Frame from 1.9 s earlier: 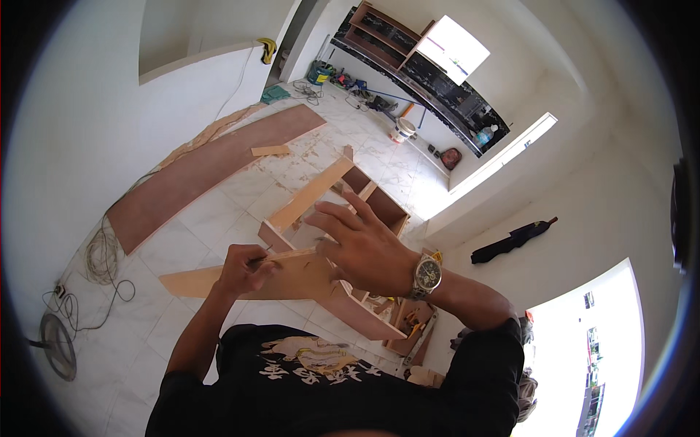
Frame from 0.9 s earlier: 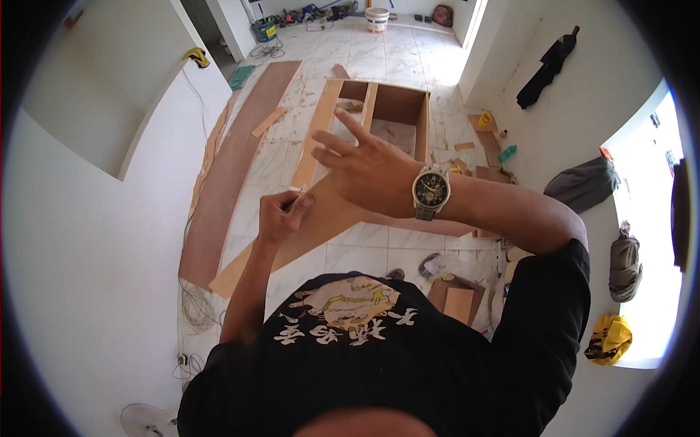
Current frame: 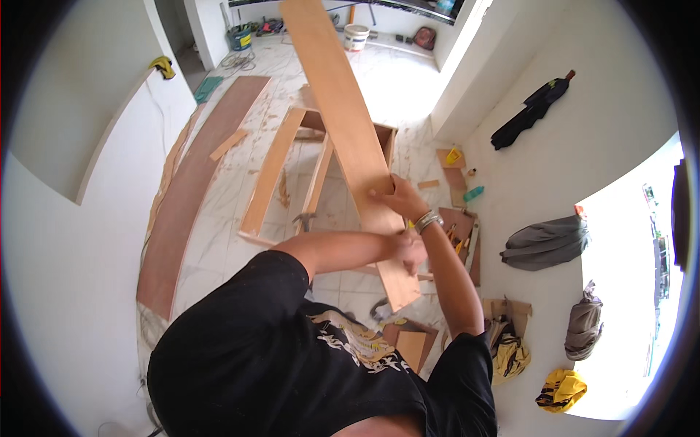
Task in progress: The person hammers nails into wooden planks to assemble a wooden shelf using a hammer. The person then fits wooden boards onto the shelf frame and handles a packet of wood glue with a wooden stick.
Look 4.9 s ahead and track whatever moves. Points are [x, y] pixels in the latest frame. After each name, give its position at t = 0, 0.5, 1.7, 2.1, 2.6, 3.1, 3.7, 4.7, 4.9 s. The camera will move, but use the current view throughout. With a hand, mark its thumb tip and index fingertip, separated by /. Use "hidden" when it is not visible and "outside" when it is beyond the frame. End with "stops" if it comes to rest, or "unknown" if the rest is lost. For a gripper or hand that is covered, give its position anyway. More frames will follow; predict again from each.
long light wooden plank: [352, 142] [482, 138] [403, 173] [368, 198] [368, 202] [362, 225] [362, 232] stops
left hand: [409, 274]/[415, 259] [378, 248]/[393, 246] [398, 169]/[388, 186] [359, 208]/[353, 223] [366, 205]/[359, 218] [365, 205]/[357, 216] [367, 206]/[360, 213] [350, 245]/[345, 251] [354, 247]/[346, 252]
right hand: [371, 193]/[381, 178] [485, 163]/[474, 171] [425, 146]/[420, 153] [395, 245]/[396, 252] [391, 261]/[388, 262] [389, 262]/[387, 260] [383, 266]/[383, 267] [308, 386]/[309, 389] [313, 406]/[309, 409]

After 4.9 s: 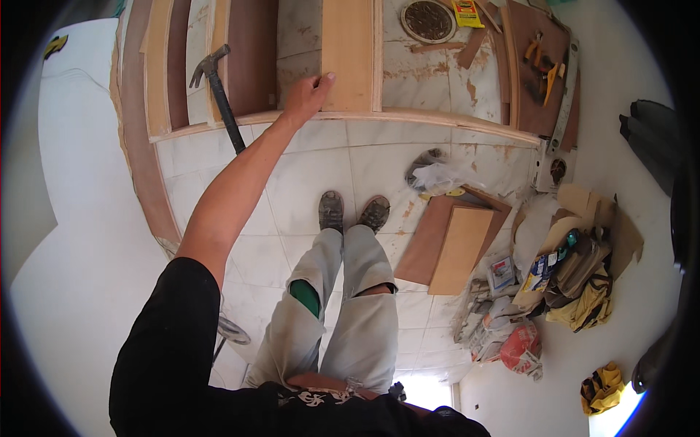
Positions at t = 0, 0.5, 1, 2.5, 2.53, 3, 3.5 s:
long light wooden plank: [348, 46] [355, 25] [358, 3] outside outside outside outside
claw hammer with black handle: [221, 101] [221, 101] [221, 101] [221, 101] [221, 101] [213, 78] [471, 195]
left hand: [335, 79]/[329, 88] [344, 60]/[346, 64] [343, 53]/[351, 55] [316, 55]/[329, 55] [341, 46]/[343, 54] [359, 50]/[351, 55] [363, 20]/[356, 25]
right hand: [290, 388]/[291, 384] [377, 61]/[395, 55] [370, 54]/[380, 61] [245, 119]/[243, 95] [247, 120]/[244, 92] [228, 95]/[232, 79] [455, 224]/[465, 214]

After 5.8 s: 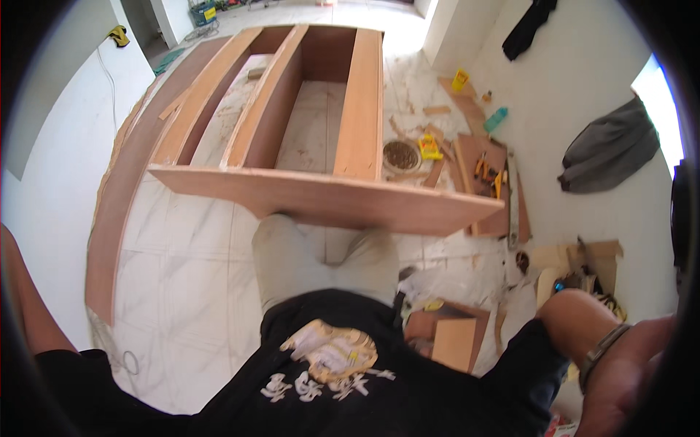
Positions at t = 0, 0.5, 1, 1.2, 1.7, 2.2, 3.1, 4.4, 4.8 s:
long light wooden plank: [361, 101] [361, 101] [361, 101] [361, 101] [361, 101] [361, 101] [356, 106] [351, 90] [205, 117]
yellow wood glue packet: [430, 146] [430, 146] [430, 146] [430, 146] [430, 146] [421, 152] [479, 140] [508, 264] [482, 254]
thin wooden glue stick: [444, 146] [444, 146] [444, 146] [444, 146] [444, 146] [425, 148] [513, 143] [539, 276] [517, 249]

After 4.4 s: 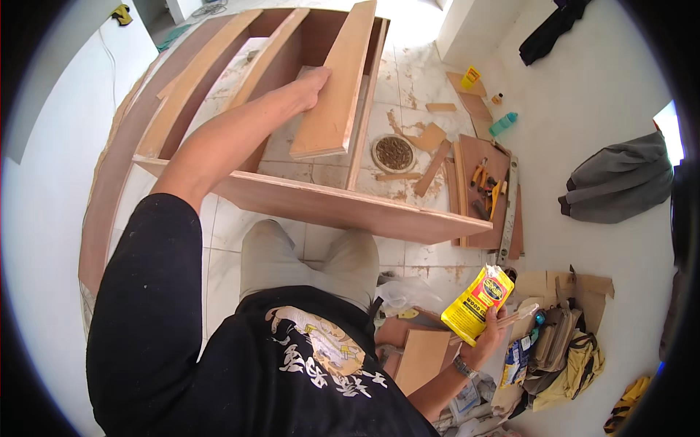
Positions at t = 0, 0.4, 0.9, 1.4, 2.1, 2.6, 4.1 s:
long light wooden plank: [339, 82] [175, 117] [222, 235] [233, 250] [225, 264] stops
yellow wood glue packet: [479, 304] [448, 297] [456, 324] [380, 318] [333, 277] [274, 265] [368, 243]
thin wooden glue stick: [514, 318] [493, 288] [509, 282] [451, 271] [400, 277] [347, 257] [406, 285]
left hand: [333, 69]/[336, 84] [139, 166]/[163, 163] [173, 317]/[184, 334] [186, 320]/[195, 326] [306, 303]/[303, 276] [294, 271]/[296, 256] [369, 254]/[377, 253]
right hand: [492, 308]/[494, 299] [465, 277]/[466, 270] [469, 268]/[464, 255] [401, 268]/[396, 253] [353, 261]/[354, 243] [318, 258]/[316, 242] [372, 266]/[375, 266]

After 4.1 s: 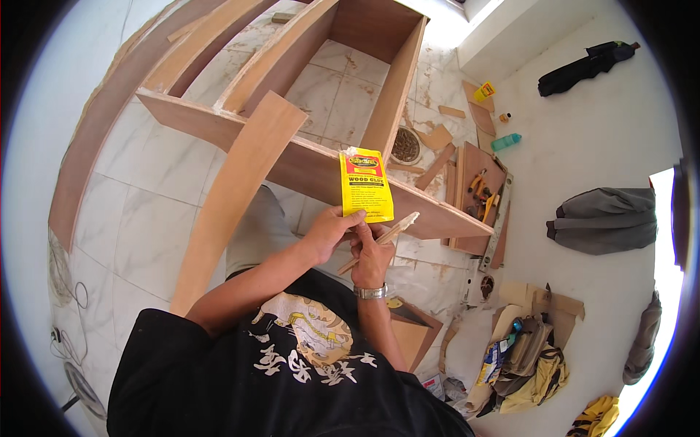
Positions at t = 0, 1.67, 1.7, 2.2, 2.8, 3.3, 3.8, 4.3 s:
yellow wood glue packet: [365, 185] [372, 179] [372, 179] [362, 170] [359, 173] [367, 181] [366, 162] [342, 158]
thin wooden glue stick: [388, 235] [398, 224] [398, 222] [388, 208] [382, 207] [391, 219] [395, 211] [383, 208]
left hand: [361, 210]/[368, 212] [376, 201]/[378, 203] [380, 201]/[383, 201] [373, 187]/[375, 189] [374, 187]/[374, 184] [367, 185]/[371, 179] [380, 188]/[381, 170] [364, 174]/[362, 162]
right hand: [361, 221]/[363, 223] [379, 211]/[371, 215] [381, 208]/[373, 212] [366, 200]/[357, 209] [361, 205]/[355, 209] [366, 212]/[363, 214] [366, 204]/[360, 209] [348, 205]/[342, 216]

